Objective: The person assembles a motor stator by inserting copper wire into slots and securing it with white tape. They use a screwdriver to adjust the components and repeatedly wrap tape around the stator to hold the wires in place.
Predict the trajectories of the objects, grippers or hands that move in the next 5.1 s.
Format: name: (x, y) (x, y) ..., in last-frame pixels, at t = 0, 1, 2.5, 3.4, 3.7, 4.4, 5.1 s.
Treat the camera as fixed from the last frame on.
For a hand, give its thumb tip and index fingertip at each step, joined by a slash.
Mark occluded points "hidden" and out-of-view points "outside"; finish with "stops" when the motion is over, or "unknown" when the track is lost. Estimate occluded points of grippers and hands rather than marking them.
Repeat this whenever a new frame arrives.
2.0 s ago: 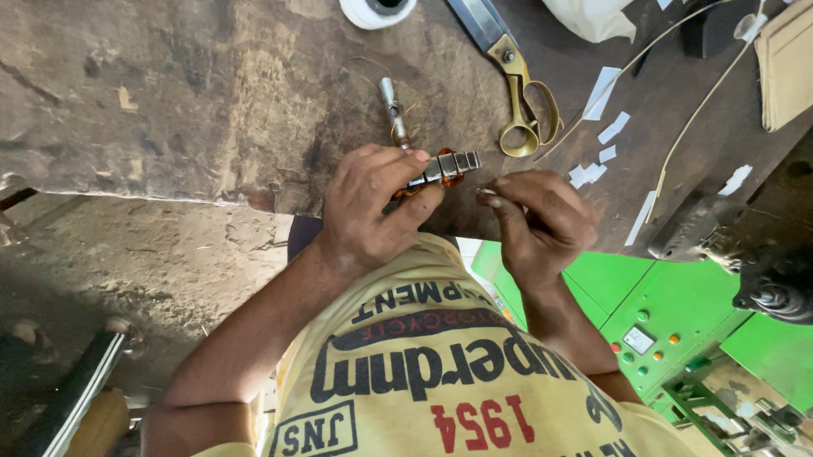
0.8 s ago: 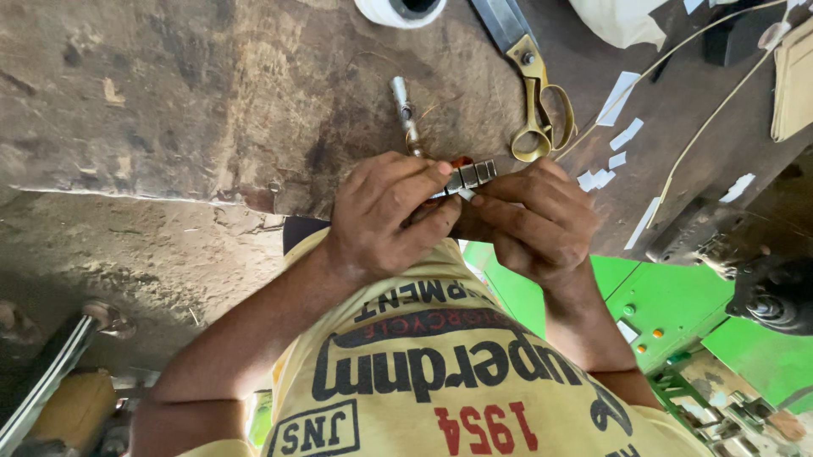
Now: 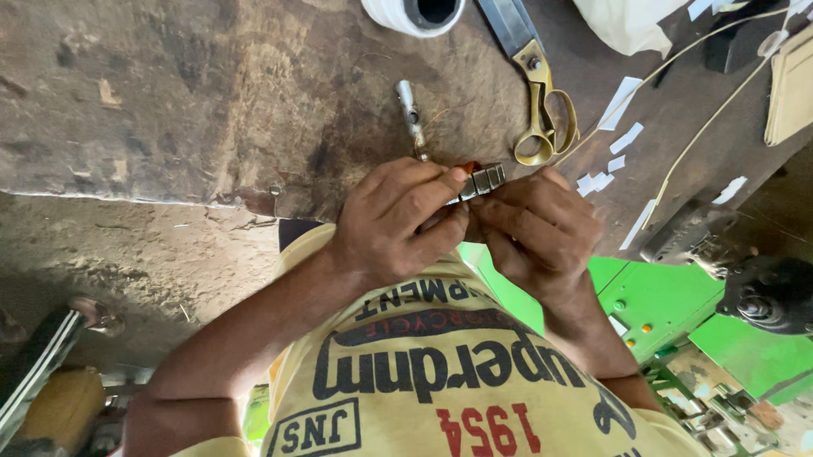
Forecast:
motor stator with copper coils and shaft: (462, 188) (446, 234) (427, 247) (431, 195) (451, 186) (430, 207) (433, 183)
small white insulation paper piece: (602, 182) (602, 182) (602, 182) (602, 182) (618, 211) (557, 211) (468, 210)
left hand: (466, 217)/(457, 218) (441, 259)/(456, 245) (421, 289)/(430, 283) (422, 203)/(432, 169) (443, 198)/(445, 168) (408, 213)/(387, 194) (431, 208)/(438, 157)
right hand: (482, 212)/(482, 199) (471, 259)/(536, 277) (452, 281)/(488, 306) (578, 195)/(594, 197) (603, 212)/(621, 203) (497, 254)/(493, 249) (458, 203)/(467, 187)

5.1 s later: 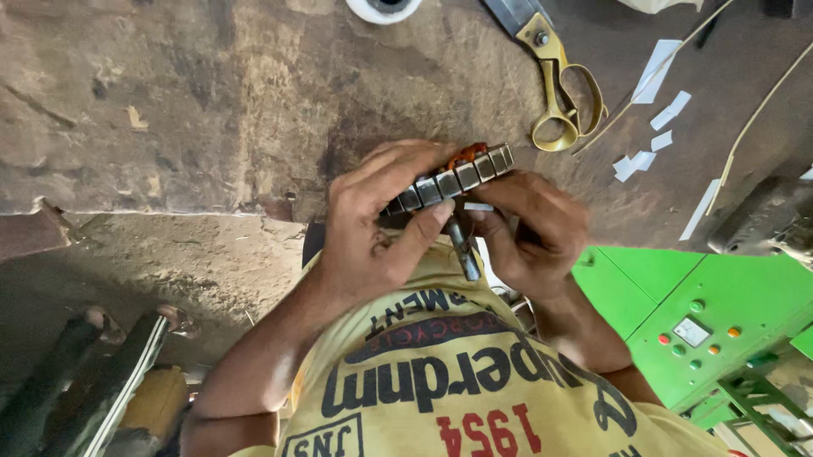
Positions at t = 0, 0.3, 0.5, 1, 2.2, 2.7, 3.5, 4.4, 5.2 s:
motor stator with copper coils and shaft: (445, 182) (451, 183) (467, 183) (471, 176) (491, 186) (500, 198) (494, 182) (489, 176) (502, 178)
small white insulation paper piece: (478, 207) (481, 200) (488, 198) (506, 191) hidden hidden hidden (526, 192) hidden
left hand: (443, 207)/(446, 154) (447, 202)/(463, 150) (461, 202)/(480, 153) (472, 192)/(490, 147) (494, 208)/(505, 159) (506, 226)/(512, 180) (498, 208)/(502, 160) (491, 192)/(500, 150) (498, 203)/(501, 166)
right hand: (475, 201)/(481, 183) (488, 197)/(492, 189) (497, 198)/(497, 193) (525, 194)/(522, 199) (526, 197)/(531, 200) (518, 223)/(533, 220) (534, 205)/(538, 210) (543, 187)/(546, 194) (525, 203)/(537, 208)

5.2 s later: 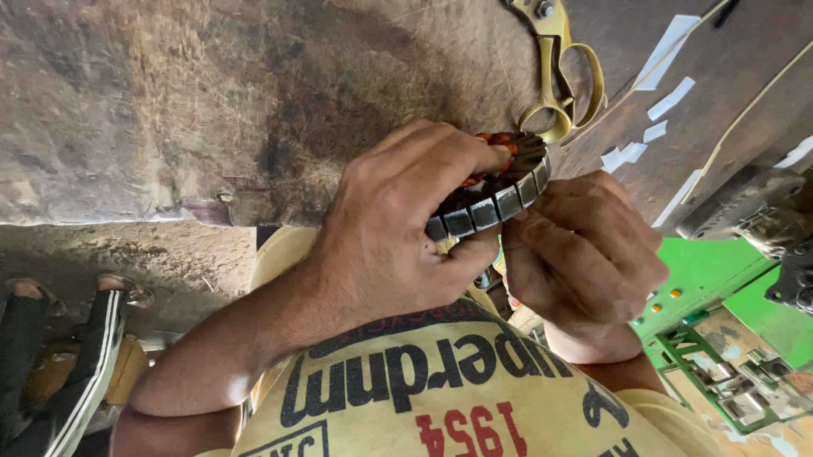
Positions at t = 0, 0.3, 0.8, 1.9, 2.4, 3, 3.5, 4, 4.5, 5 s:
motor stator with copper coils and shaft: (486, 188) (483, 205) (471, 215) (457, 215) (374, 174) (438, 172) (461, 176) (472, 155) (491, 147) (530, 142)
small white insulation paper piece: (654, 132) (654, 132) (654, 132) (654, 132) (654, 132) (573, 163) (489, 194) (511, 194) (537, 194) (574, 167)
left hand: (480, 215)/(487, 175) (482, 236)/(490, 188) (484, 255)/(496, 206) (474, 266)/(491, 217) (397, 179)/(378, 123) (424, 213)/(450, 142) (441, 207)/(465, 149) (471, 172)/(488, 133) (490, 179)/(506, 128) (506, 175)/(535, 95)
right hand: (510, 211)/(523, 221) (528, 254)/(545, 230) (521, 256)/(615, 249) (515, 220)/(609, 244) (654, 149)/(666, 144) (627, 195)/(615, 200) (508, 192)/(513, 183) (515, 179)/(515, 168) (549, 195)/(562, 201) (577, 177)/(600, 175)

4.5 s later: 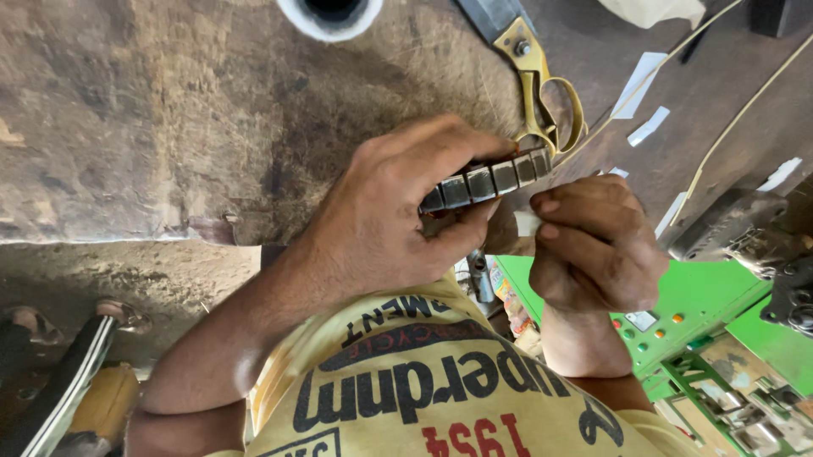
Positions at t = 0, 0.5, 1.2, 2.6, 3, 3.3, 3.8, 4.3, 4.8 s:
motor stator with copper coils and shaft: (484, 182) (519, 178) (557, 180) (507, 184) (509, 193) (505, 190) (506, 191) (510, 197) (498, 203)
small white insulation paper piece: (526, 223) (555, 199) hidden (545, 213) hidden hidden hidden hidden hidden
left hand: (484, 210)/(496, 165) (498, 206)/(520, 137) (532, 200)/(536, 158) (499, 214)/(510, 161) (502, 198)/(515, 155) (508, 200)/(512, 155) (511, 206)/(513, 157) (513, 230)/(519, 154) (514, 235)/(525, 185)
right hand: (537, 224)/(550, 230) (561, 209)/(583, 207) (585, 217)/(570, 202) (547, 209)/(568, 219) (547, 216)/(577, 221) (537, 222)/(556, 230) (525, 212)/(546, 233) (541, 216)/(550, 232) (541, 247)/(598, 226)

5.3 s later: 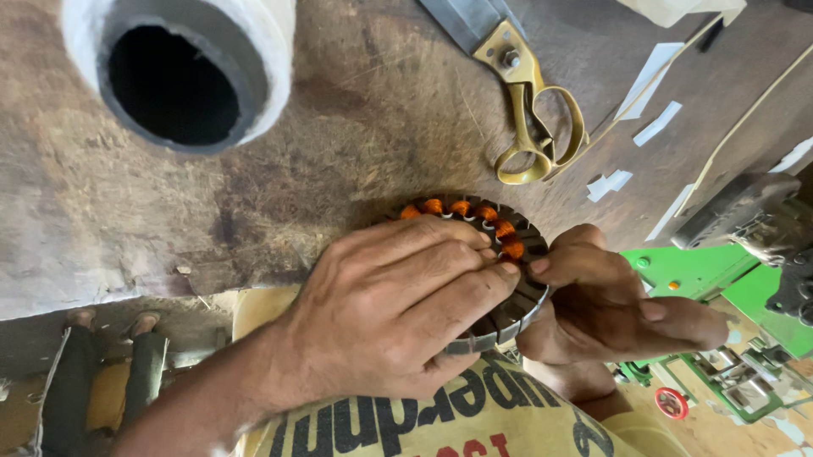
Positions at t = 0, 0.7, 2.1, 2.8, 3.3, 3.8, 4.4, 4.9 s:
motor stator with copper coils and shaft: (467, 272) (452, 275) (472, 231) (490, 227) (498, 239) (486, 243) (474, 247) (470, 249)
left hand: (498, 312)/(506, 277) (441, 303)/(462, 238) (463, 252)/(482, 212) (493, 249)/(506, 211) (480, 272)/(504, 229) (493, 298)/(518, 250) (478, 317)/(503, 265) (452, 313)/(486, 269)
right hand: (512, 292)/(641, 301) (523, 268)/(538, 257) (525, 240)/(529, 259) (545, 240)/(540, 254) (522, 258)/(534, 266) (542, 272)/(656, 285) (536, 257)/(623, 289) (506, 280)/(603, 287)

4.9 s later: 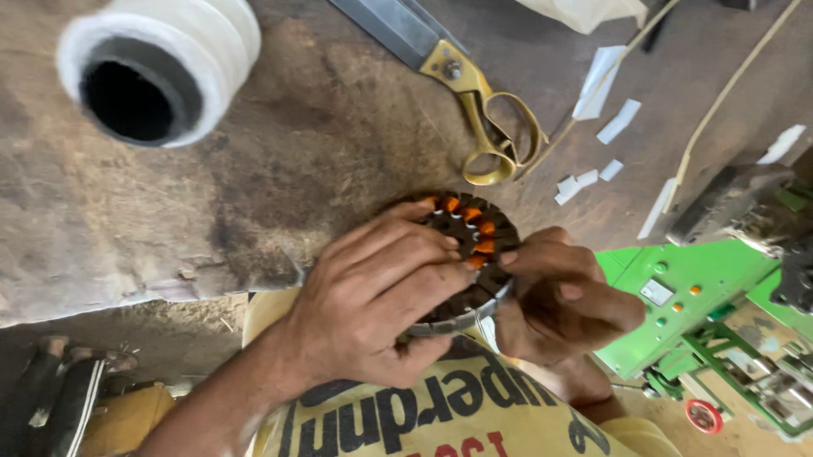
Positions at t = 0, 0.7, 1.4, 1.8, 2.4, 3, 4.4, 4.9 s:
motor stator with copper coils and shaft: (452, 260) (427, 258) (395, 223) (404, 239) (445, 287) (444, 241) (457, 214) (454, 193)
small white insulation paper piece: (611, 170) (611, 170) (634, 161) (595, 202) (506, 293) (488, 268) (521, 367) (489, 162)
left hand: (439, 319)/(463, 277) (422, 290)/(429, 238) (396, 265)/(397, 197) (400, 271)/(400, 216) (458, 295)/(444, 248) (440, 246)/(443, 212) (459, 214)/(464, 172) (462, 196)/(469, 148)
right hand: (490, 288)/(574, 289) (630, 169)/(642, 167) (649, 165)/(645, 155) (470, 297)/(474, 295) (524, 283)/(527, 283) (486, 261)/(499, 247) (528, 362)/(545, 353) (503, 163)/(509, 154)

